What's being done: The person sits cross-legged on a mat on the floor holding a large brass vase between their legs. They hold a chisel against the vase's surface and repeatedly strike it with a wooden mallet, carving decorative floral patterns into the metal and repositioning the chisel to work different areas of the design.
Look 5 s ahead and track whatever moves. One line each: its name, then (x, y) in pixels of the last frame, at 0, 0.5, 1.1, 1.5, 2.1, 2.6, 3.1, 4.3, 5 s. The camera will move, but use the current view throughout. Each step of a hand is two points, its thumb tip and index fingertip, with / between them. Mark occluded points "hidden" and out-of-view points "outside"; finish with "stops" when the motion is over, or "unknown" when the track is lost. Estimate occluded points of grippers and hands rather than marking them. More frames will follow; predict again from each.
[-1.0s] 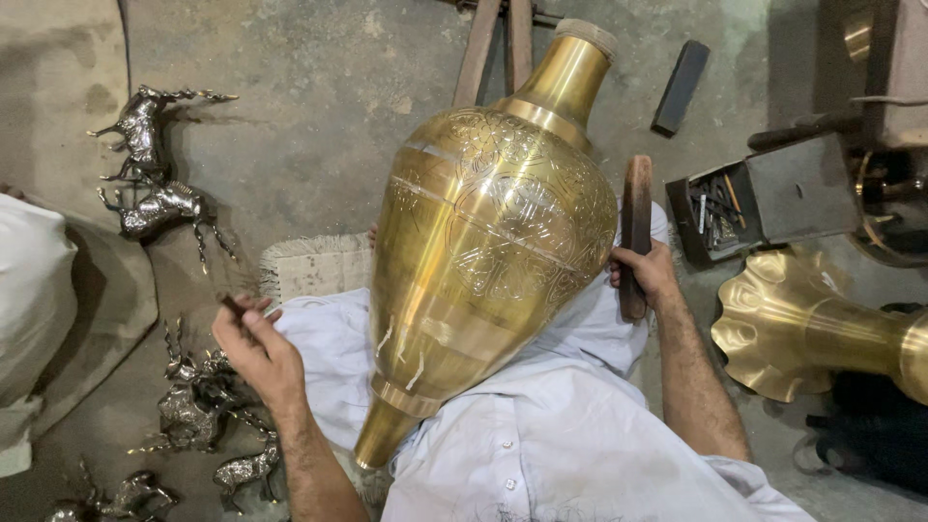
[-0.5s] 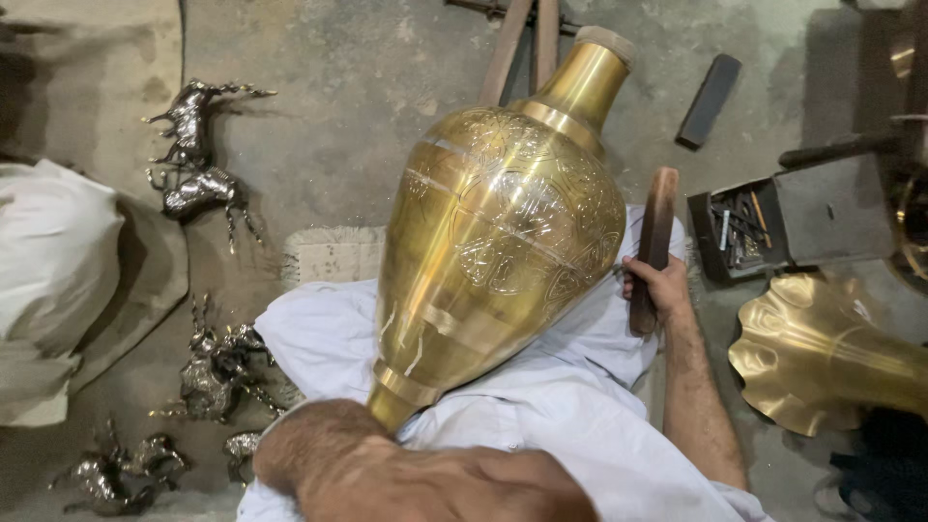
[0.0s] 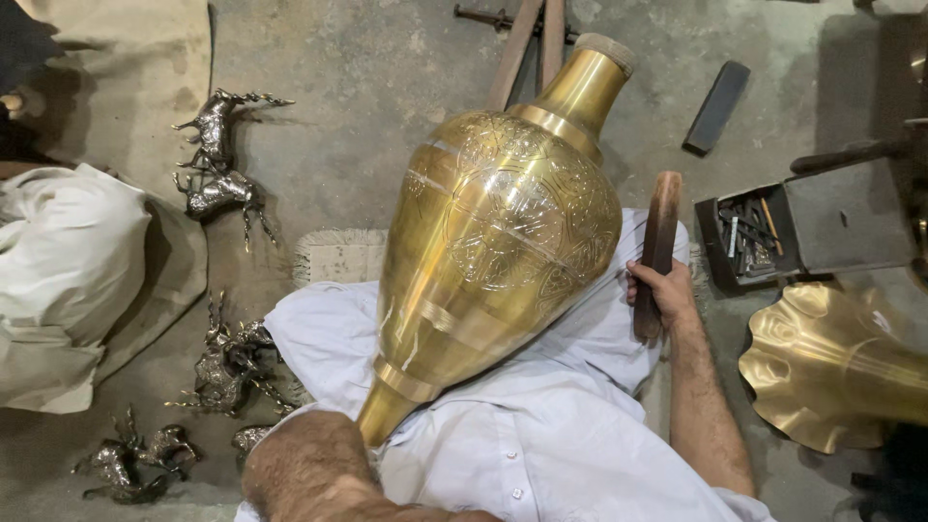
small dark metal chisel: (258, 277) (253, 269) (280, 271) (356, 184) (587, 150) (581, 196) (569, 213) (549, 132) (408, 191)
flat wooden mallet: (657, 255) (659, 256) (654, 243) (651, 242) (654, 240) (645, 254) (650, 313) (716, 78) (685, 253)
left hand: outside (249, 268)/(261, 257) (288, 258)/(274, 246) (371, 192)/(365, 176) (551, 178)/(576, 163) (542, 196)/(588, 208) (532, 206)/(577, 226) (533, 160)/(554, 125) (423, 214)/(418, 195)
right hand: (623, 256)/(631, 258) (625, 255)/(632, 259) (621, 245)/(629, 249) (618, 241)/(622, 245) (631, 279)/(655, 261) (630, 296)/(672, 244) (627, 304)/(682, 277) (684, 182)/(691, 100) (608, 272)/(623, 262)

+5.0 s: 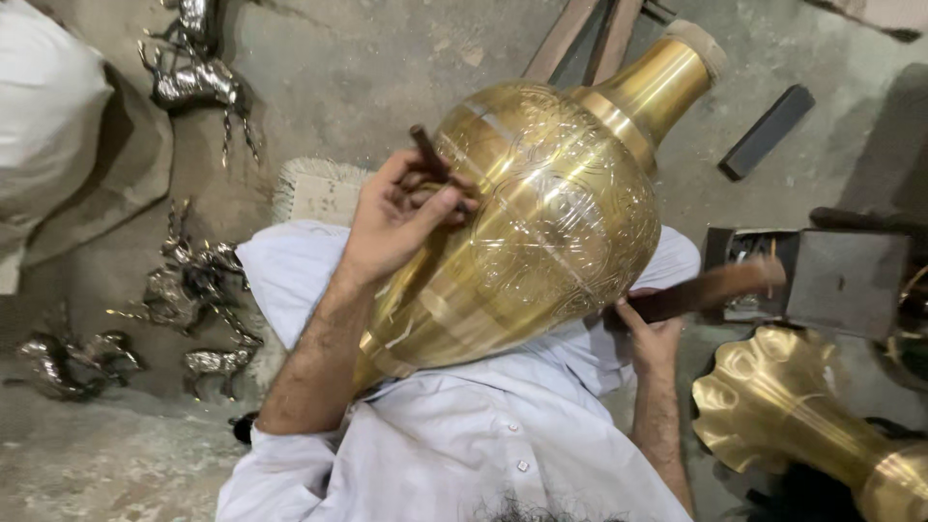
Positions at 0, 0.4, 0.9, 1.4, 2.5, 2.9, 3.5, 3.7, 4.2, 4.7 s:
small dark metal chisel: (436, 164) (481, 122) (592, 102) (630, 156) (611, 139) (598, 122) (574, 115) (576, 113) (565, 111) (552, 116)
flat wooden mallet: (699, 294) (840, 177) (711, 189) (790, 175) (777, 125) (744, 110) outside (714, 23) outside outside
left hand: (448, 196)/(446, 170) (495, 156)/(491, 125) (579, 147)/(597, 99) (588, 184)/(642, 173) (579, 169)/(619, 141) (566, 161)/(600, 116) (556, 153)/(578, 103) (560, 155)/(581, 103) (553, 153)/(568, 105) (548, 154)/(558, 118)
right hand: (616, 290)/(632, 284) (747, 250)/(789, 221) (684, 253)/(722, 202) (711, 247)/(759, 217) (731, 186)/(770, 176) (732, 160)/(770, 130) (708, 110)/(750, 87) (709, 112)/(741, 66) (707, 81)/(748, 5) (692, 66)/(721, 2)

